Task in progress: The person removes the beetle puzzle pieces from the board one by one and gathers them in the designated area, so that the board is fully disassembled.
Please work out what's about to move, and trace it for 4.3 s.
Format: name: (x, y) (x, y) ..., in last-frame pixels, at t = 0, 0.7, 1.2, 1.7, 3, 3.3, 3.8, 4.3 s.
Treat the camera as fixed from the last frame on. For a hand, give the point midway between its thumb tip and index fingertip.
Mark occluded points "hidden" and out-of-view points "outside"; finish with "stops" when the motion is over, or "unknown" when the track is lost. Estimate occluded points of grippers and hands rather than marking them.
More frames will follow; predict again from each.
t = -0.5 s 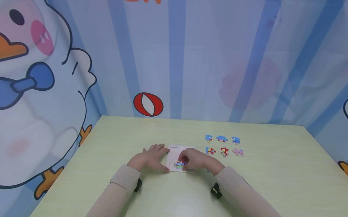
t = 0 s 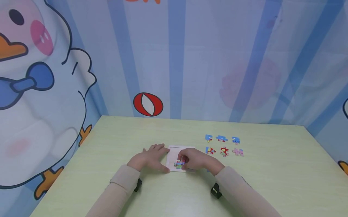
green and red puzzle edge piece: (179, 165) (179, 164) (181, 162) (198, 160) (226, 168) stops
right hand: (180, 161) (179, 158) (181, 155) (197, 154) (222, 161) stops

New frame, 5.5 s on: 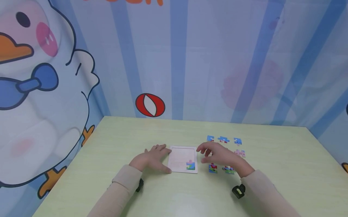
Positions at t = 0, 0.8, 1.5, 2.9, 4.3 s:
blue and green puzzle corner piece: (191, 166) (191, 166) (190, 166) (191, 165) (223, 160)
right hand: (197, 153) (186, 159) (187, 161) (188, 160) (219, 154)

